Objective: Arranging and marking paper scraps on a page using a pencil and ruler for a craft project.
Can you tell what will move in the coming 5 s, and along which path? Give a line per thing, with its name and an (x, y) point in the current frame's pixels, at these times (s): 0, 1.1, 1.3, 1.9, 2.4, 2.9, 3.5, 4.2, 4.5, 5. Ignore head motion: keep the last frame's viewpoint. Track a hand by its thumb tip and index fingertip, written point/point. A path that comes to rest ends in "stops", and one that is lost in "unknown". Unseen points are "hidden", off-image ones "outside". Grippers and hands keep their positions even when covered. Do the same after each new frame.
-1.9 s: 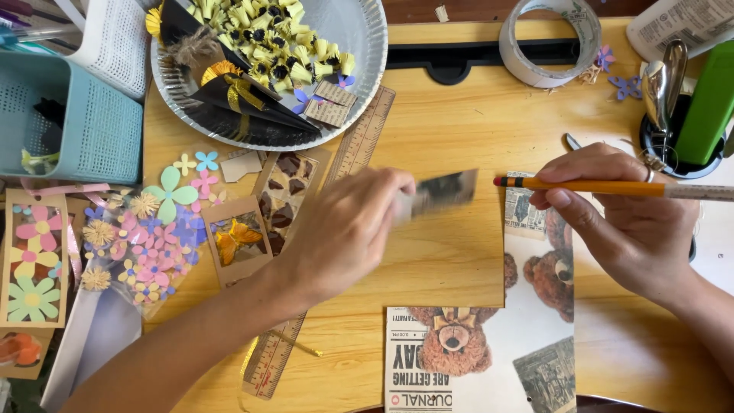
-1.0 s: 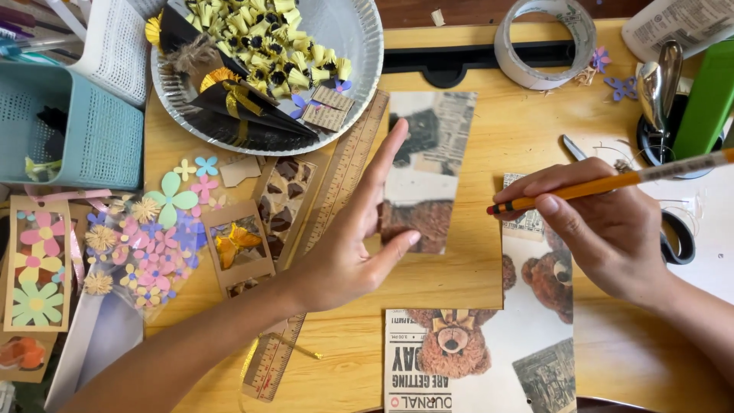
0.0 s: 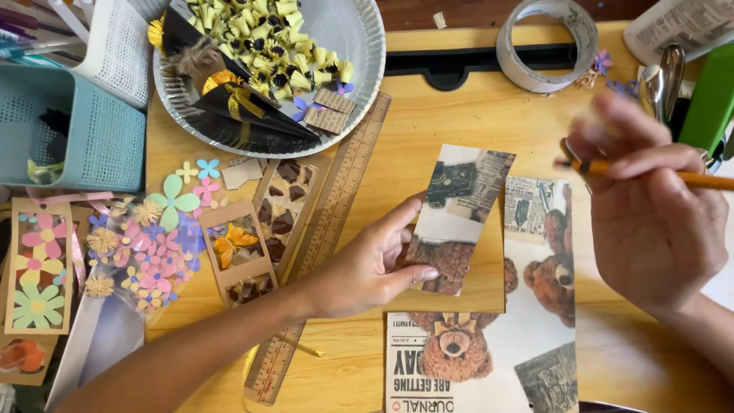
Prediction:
yellow pencil with red eraser: (688, 179) (551, 176) (539, 192) (663, 221) (602, 247) (578, 244) stops
small bear-print paper strip: (459, 219) (458, 247) (452, 253) (459, 217) (454, 216) stops
left hand: (430, 276)/(424, 190) (440, 266)/(434, 266) (427, 249)/(420, 279) (423, 228)/(408, 161) (449, 284)/(451, 201) (449, 283)/(439, 185) (447, 289)/(440, 184) stops
right hand: (648, 179)/(610, 178) (481, 255)/(490, 248) (476, 263)/(480, 258) (580, 189)/(543, 193) (499, 233)/(491, 230) (478, 232)/(487, 239) (470, 234)/(490, 252) (471, 230)/(493, 245) (468, 236)/(491, 249) (466, 249)/(494, 264)

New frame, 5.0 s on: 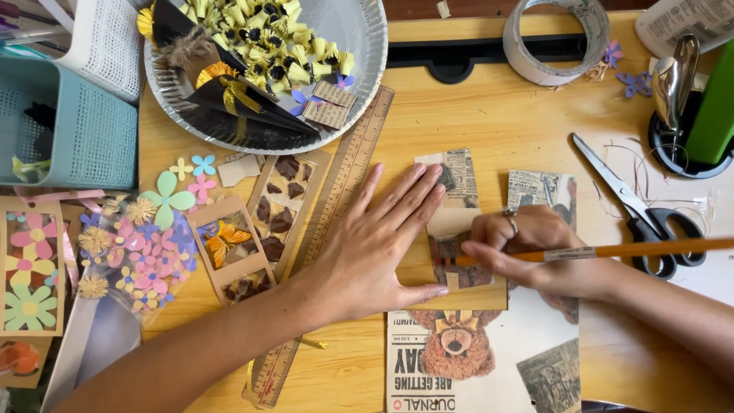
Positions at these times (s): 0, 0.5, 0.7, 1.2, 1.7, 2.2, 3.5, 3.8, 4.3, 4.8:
yellow pencil with red eraser: (585, 252) (587, 258) (586, 262) (582, 274) (586, 261) (591, 275) (607, 262) (607, 261) (600, 262) (607, 249)
left hand: (450, 292)/(443, 184) (450, 295)/(443, 185) (451, 294)/(442, 184) (451, 295)/(443, 184) (449, 287)/(442, 184) (446, 289)/(460, 199) stops
right hand: (469, 250)/(498, 265) (466, 269)/(495, 282) (469, 259)/(494, 274) (466, 269)/(497, 279) (467, 258)/(493, 275) (475, 265)/(514, 285) (483, 265)/(527, 277) (481, 261)/(534, 267) (481, 260)/(531, 276) (486, 253)/(528, 266)

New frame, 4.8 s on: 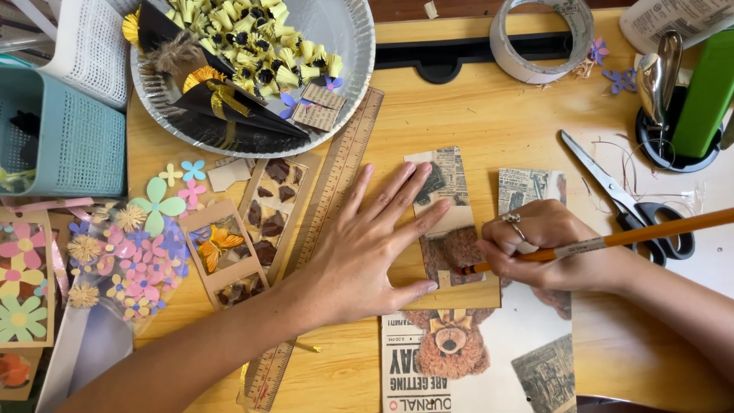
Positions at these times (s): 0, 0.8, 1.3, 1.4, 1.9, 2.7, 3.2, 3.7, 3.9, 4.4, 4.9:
yellow pencil with red eraser: (596, 243) (612, 231) (611, 249) (606, 251) (594, 267) (584, 258) (590, 267) (603, 240) (640, 238) (633, 257) (585, 239)
small bear-print paper strip: (445, 217) (445, 217) (437, 221) (433, 221) (429, 223) (429, 221) (429, 221) (428, 221) (420, 206) (436, 226) (451, 254)
left hand: (439, 291)/(452, 194) (434, 291)/(452, 197) (438, 295)/(445, 198) (441, 295)/(440, 205) (445, 297)/(452, 193) (445, 294)/(450, 191) (444, 294)/(447, 190) (441, 292)/(444, 194) (436, 279)/(423, 188) (424, 272)/(418, 208) (427, 281)/(429, 238)
right hand: (478, 251)/(520, 263) (498, 239)/(546, 247) (468, 263)/(490, 263) (462, 262)/(493, 264) (456, 253)/(493, 279) (453, 266)/(492, 283) (455, 247)/(492, 268) (473, 217)/(494, 235) (515, 192)/(544, 211) (497, 219)/(532, 228) (456, 251)/(489, 267)

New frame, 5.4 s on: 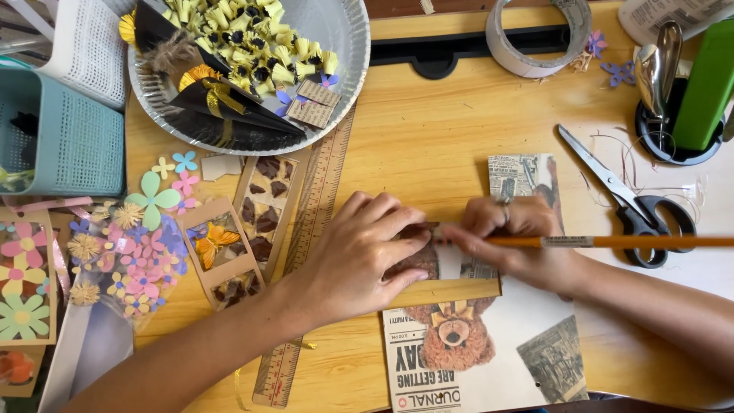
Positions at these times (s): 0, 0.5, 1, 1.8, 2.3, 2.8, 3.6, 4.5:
yellow pencil with red eraser: (579, 242) (585, 243) (584, 245) (559, 277) (573, 243) (620, 306) (587, 301) (708, 279)
small bear-print paper strip: (447, 251) (448, 252) (447, 252) (440, 262) (449, 189) (514, 242) (472, 299) (457, 284)
left hand: (422, 278)/(423, 239) (423, 279)/(424, 240) (423, 279)/(422, 244) (393, 287)/(394, 231) (454, 177)/(425, 78) (466, 216)/(465, 209) (428, 271)/(427, 213) (320, 264)/(271, 207)
right hand: (453, 245)/(482, 258) (452, 241)/(490, 256) (456, 241)/(483, 254) (470, 254)/(463, 223) (464, 181)/(509, 179) (524, 215)/(577, 232) (601, 277)/(618, 249) (710, 296)/(690, 299)

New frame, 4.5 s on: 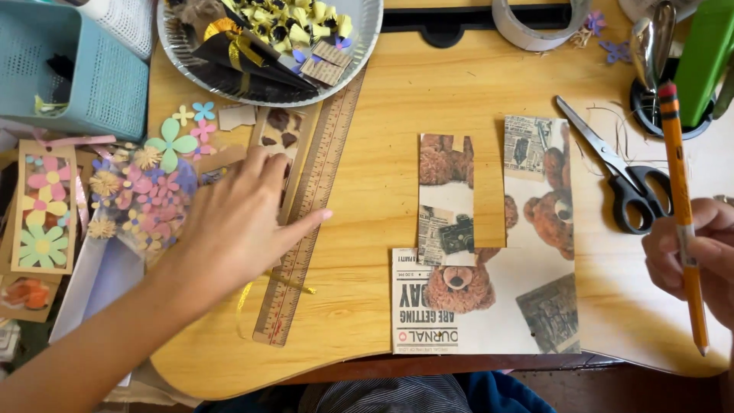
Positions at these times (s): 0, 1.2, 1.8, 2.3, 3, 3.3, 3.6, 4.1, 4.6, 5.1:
yellow pencil with red eraser: (685, 224) (703, 214) (691, 229) (685, 270) (522, 252) (507, 234) (502, 216) (488, 202) (496, 191) (493, 195)
small bear-print paper strip: (446, 200) (446, 200) (446, 200) (446, 200) (444, 201) (436, 197) (434, 186) (432, 172) (434, 152) (445, 161)
transparent tinted ruler: (311, 201) (328, 176) (330, 177) (339, 168) (316, 188) (377, 205) (411, 239) (425, 228) (424, 231) (402, 239)
kraft bookmark with dark dried petals: (276, 143) (306, 146) (260, 135) stops
kraft bookmark with orange butterfly: (218, 168) (223, 188) (208, 199) (203, 236) stops
left hand: (326, 209)/(282, 157) (325, 209)/(311, 181) (316, 205)/(298, 179) (314, 189)/(324, 168) (311, 186)/(325, 171) (366, 220)/(373, 212) (405, 247)/(407, 231) (412, 209)/(391, 197) (377, 231)/(447, 219) (380, 224)/(415, 243)
right hand: (687, 244)/(669, 248) (704, 239)/(670, 246) (697, 247)/(663, 255) (692, 257)/(686, 253) (495, 253)/(470, 224) (484, 243)/(458, 214) (470, 228)/(455, 203) (458, 211)/(452, 189) (471, 199)/(462, 179) (470, 199)/(458, 182)

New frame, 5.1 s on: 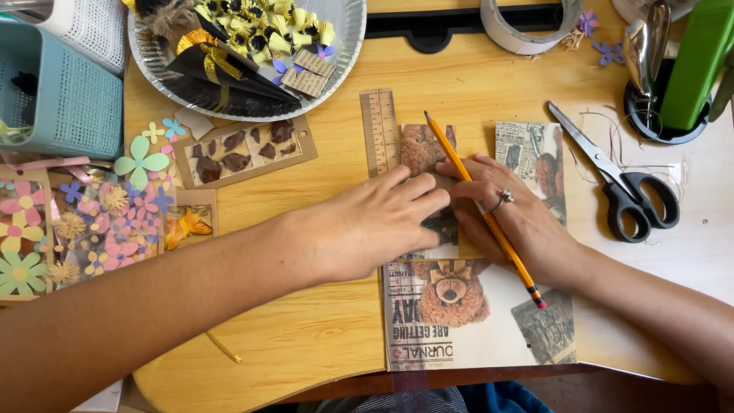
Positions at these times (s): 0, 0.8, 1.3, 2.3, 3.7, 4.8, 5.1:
yellow pencil with red eraser: (485, 210) (504, 227) (480, 207) (474, 209) stops
small bear-print paper strip: (429, 192) (438, 228) (429, 187) (428, 181) (433, 183) stops
transparent tinted ruler: (393, 250) (446, 203) (401, 240) (402, 231) stops
left hand: (371, 236)/(407, 254) (418, 197)/(450, 205) (392, 266)/(408, 227) (410, 250)/(401, 124) stops
right hand: (462, 211)/(449, 196) (461, 215)/(455, 178) (449, 221)/(446, 199) (440, 228)/(439, 199) stops

